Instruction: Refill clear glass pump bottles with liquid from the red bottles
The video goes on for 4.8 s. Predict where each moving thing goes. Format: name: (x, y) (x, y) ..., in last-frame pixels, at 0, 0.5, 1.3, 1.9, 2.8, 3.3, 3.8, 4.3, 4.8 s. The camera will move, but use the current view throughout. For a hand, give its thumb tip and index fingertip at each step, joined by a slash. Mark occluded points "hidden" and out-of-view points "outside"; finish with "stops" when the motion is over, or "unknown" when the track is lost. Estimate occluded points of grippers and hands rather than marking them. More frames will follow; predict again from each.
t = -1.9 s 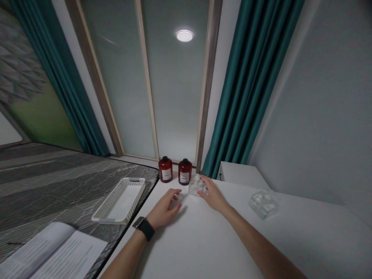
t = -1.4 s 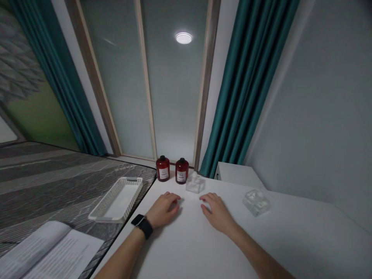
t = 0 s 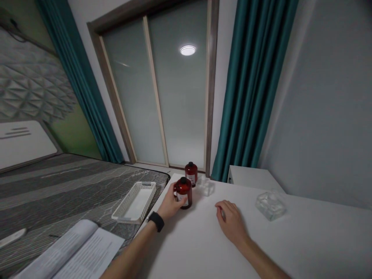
red bottle with white label: (184, 194) (223, 207) (221, 205) (213, 198) stops
clear glass pump bottle: (271, 206) (271, 206) (254, 215) (239, 222) (234, 237) (232, 237) (230, 237) (234, 238) (233, 239)
white pump head with tube: hidden hidden hidden (240, 210) (233, 223) (231, 223) (230, 223) (233, 224) (233, 225)
black bottle cap: (183, 180) (224, 193) (222, 191) (213, 184) stops
left hand: (186, 197)/(182, 183) (224, 215)/(218, 194) (219, 215)/(215, 194) (212, 207)/(206, 189) (231, 231)/(236, 224) (233, 230)/(235, 228) (233, 232)/(228, 226) (226, 231)/(224, 210) (229, 246)/(228, 215)
right hand: (218, 209)/(214, 210) (248, 213)/(248, 209) unknown

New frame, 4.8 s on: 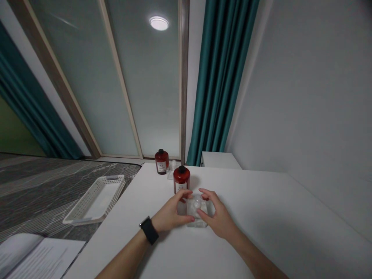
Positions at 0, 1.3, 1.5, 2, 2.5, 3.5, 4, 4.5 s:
white pump head with tube: (198, 201) (197, 201) (198, 201) (197, 200) (198, 200) (197, 198) (198, 199) (204, 195)
right hand: (200, 211)/(198, 191) (199, 211)/(199, 188) (198, 210)/(199, 189) (199, 212)/(197, 192) (198, 209)/(199, 188) (200, 212)/(199, 188) (199, 209)/(200, 187) (204, 202)/(205, 186)

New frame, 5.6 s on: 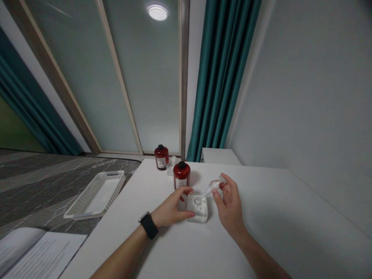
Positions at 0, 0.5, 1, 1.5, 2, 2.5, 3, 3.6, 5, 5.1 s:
right hand: (214, 190)/(220, 176) (214, 186)/(219, 174) (214, 186)/(219, 174) (214, 187)/(220, 175) (215, 187)/(219, 175) (214, 187)/(219, 175) (214, 188)/(219, 175) (215, 186)/(220, 175) (217, 191)/(216, 187) (217, 194)/(216, 188)

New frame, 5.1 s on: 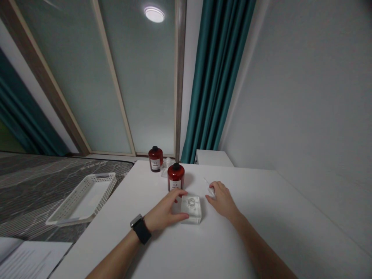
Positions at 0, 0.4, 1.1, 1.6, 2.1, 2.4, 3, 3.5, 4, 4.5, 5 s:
red bottle with white label: (176, 178) (176, 178) (176, 178) (176, 178) (176, 178) (176, 178) (176, 178) (175, 179) (173, 188) (177, 192) (179, 193)
clear glass pump bottle: (191, 209) (192, 209) (191, 209) (191, 208) (191, 203) (193, 198) (193, 197) (193, 197) (194, 194) (193, 185) (193, 185)
white pump head with tube: (211, 190) (211, 191) (210, 187) (211, 180) stops
black bottle cap: (176, 166) (176, 166) (176, 166) (176, 166) (176, 166) (176, 166) (176, 166) (176, 166) (174, 175) (181, 186) (194, 194)
left hand: (186, 215)/(189, 195) (187, 216)/(189, 196) (187, 215)/(189, 195) (186, 216)/(189, 195) (184, 207)/(186, 194) (183, 206)/(185, 196) (170, 186)/(169, 179) (179, 185)/(171, 168) (175, 193)/(172, 175) (177, 204)/(176, 182) (176, 199)/(180, 186)
right hand: (210, 195)/(209, 190) (212, 198)/(208, 190) (213, 193)/(208, 184) (197, 220)/(195, 197) (198, 211)/(196, 194) (198, 205)/(196, 189) (198, 203)/(198, 185) (198, 203)/(195, 190) (196, 199)/(195, 186) (198, 193)/(198, 182) (199, 200)/(196, 191)

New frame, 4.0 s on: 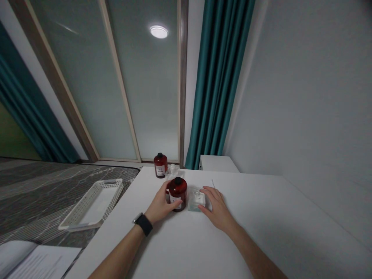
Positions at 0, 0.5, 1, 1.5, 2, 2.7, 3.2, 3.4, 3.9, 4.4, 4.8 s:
red bottle with white label: (177, 195) (181, 198) (183, 199) (184, 201) (184, 203) stops
clear glass pump bottle: (197, 200) (197, 190) stops
black bottle cap: (178, 181) (185, 192) (198, 200) (199, 202) stops
left hand: (180, 200)/(176, 181) (181, 211)/(180, 188) (180, 205)/(184, 192) (183, 207)/(187, 194) (187, 213)/(186, 194) (188, 214)/(188, 194) stops
right hand: (200, 205)/(199, 192) (202, 199)/(201, 188) (202, 206)/(200, 197) (201, 205)/(198, 200) (202, 209)/(197, 202) (204, 208)/(201, 200) (203, 211)/(201, 196) (203, 210)/(200, 195) (203, 211)/(199, 201) (203, 209)/(199, 203) (204, 209)/(199, 200)

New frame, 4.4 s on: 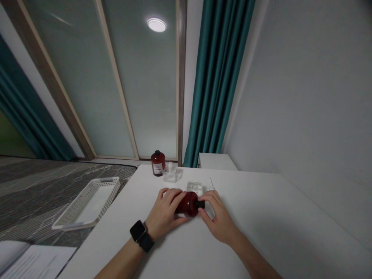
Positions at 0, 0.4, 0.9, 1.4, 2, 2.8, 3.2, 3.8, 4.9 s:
red bottle with white label: (185, 203) (185, 203) (185, 202) (185, 202) (185, 202) (178, 195) (169, 191) (167, 191) (171, 193)
clear glass pump bottle: (195, 189) (195, 189) (195, 189) (195, 189) (195, 189) (195, 189) (195, 189) (188, 201) (189, 203)
black bottle cap: (201, 205) (200, 203) (199, 202) (199, 202) (201, 203) (223, 191) (222, 192) stops
left hand: (188, 215)/(187, 193) (188, 214)/(187, 193) (188, 215)/(187, 192) (187, 215)/(186, 192) (188, 216)/(187, 193) (179, 205)/(177, 184) (174, 194)/(166, 177) (172, 194)/(163, 174) (174, 204)/(173, 183)
right hand: (201, 208)/(198, 203) (202, 209)/(198, 199) (203, 207)/(202, 202) (203, 207)/(203, 206) (201, 208)/(199, 199) (224, 193)/(223, 192) (218, 191)/(217, 185) (198, 205)/(200, 194) (195, 214)/(199, 190)

